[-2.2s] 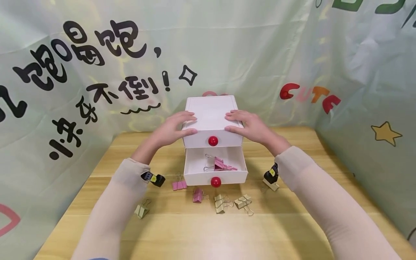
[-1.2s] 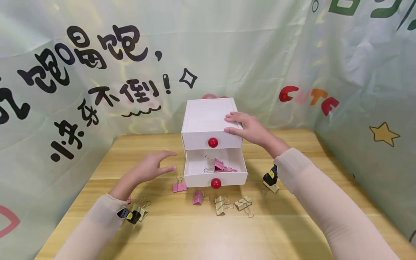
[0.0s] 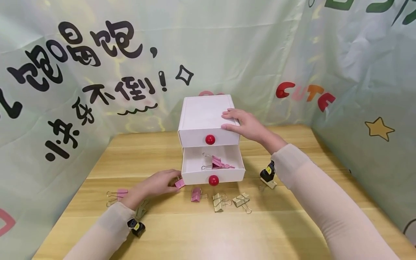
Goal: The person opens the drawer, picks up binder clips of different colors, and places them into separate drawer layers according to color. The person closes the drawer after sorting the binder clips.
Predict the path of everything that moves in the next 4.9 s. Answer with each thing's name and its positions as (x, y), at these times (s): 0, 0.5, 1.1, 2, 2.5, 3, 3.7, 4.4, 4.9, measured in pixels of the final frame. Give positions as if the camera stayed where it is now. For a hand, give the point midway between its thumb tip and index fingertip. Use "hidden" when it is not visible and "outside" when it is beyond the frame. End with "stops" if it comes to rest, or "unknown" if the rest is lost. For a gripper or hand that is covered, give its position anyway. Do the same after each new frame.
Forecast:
pink binder clip: (179, 183) (177, 182) (172, 179) (177, 161) (193, 159) hidden hidden hidden hidden
left hand: (185, 183) (182, 183) (175, 180) (181, 165) (197, 162) (202, 163) (198, 171) (196, 177) (200, 192)

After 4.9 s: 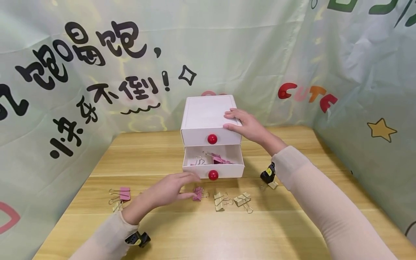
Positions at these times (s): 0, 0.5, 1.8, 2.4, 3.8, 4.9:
pink binder clip: (198, 194) (198, 194) (200, 200) (199, 188) (200, 153) (202, 157)
left hand: (202, 191) (206, 196) (208, 202) (208, 188) (209, 155) (193, 158)

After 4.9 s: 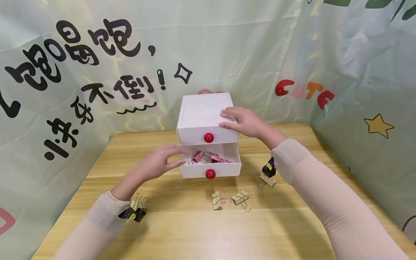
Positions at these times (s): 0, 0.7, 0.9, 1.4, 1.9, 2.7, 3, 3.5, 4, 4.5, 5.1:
pink binder clip: (122, 194) (122, 194) (122, 194) (122, 194) (122, 194) (121, 195) (123, 190) (134, 177) (148, 170) (164, 162) (184, 155)
left hand: (189, 158) (166, 158) (156, 160) (138, 172) (133, 187) (130, 197) (132, 192) (141, 179) (156, 170) (172, 163) (193, 155)

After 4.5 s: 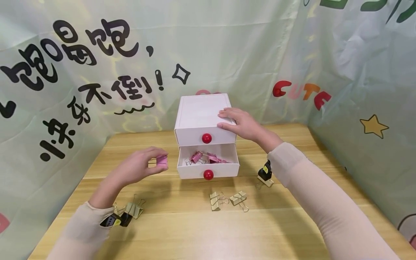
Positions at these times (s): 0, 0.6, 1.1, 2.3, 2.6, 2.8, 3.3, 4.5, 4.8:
pink binder clip: (162, 162) (182, 155) (203, 154) (226, 155) stops
left hand: (170, 164) (191, 156) (214, 156) (233, 159) (227, 163) (224, 167) (219, 183) (217, 176) (217, 172)

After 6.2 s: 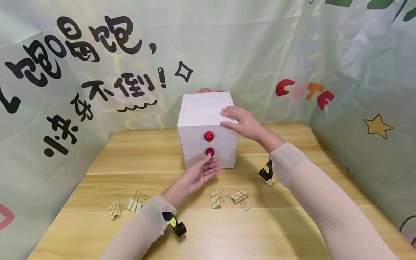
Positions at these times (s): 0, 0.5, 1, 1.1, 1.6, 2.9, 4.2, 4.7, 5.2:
white bottom drawer with red knob: (220, 163) (220, 163) (210, 164) (210, 164) (211, 164) (212, 171) stops
pale yellow binder clip: (216, 199) (216, 199) (216, 199) (216, 199) (216, 199) (216, 199) (216, 199) (216, 199) (221, 209)
left hand: (217, 158) (213, 168) (216, 166) (216, 165) (216, 165) (218, 184) (220, 197) (228, 205) (227, 211)

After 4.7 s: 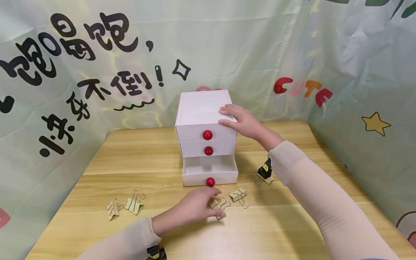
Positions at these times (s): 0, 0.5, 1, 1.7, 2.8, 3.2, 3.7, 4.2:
pale yellow binder clip: (218, 206) (219, 208) (217, 199) (212, 175) (203, 168) stops
left hand: (226, 204) (226, 210) (224, 200) (220, 177) (208, 169) (213, 169) (229, 181) (243, 192)

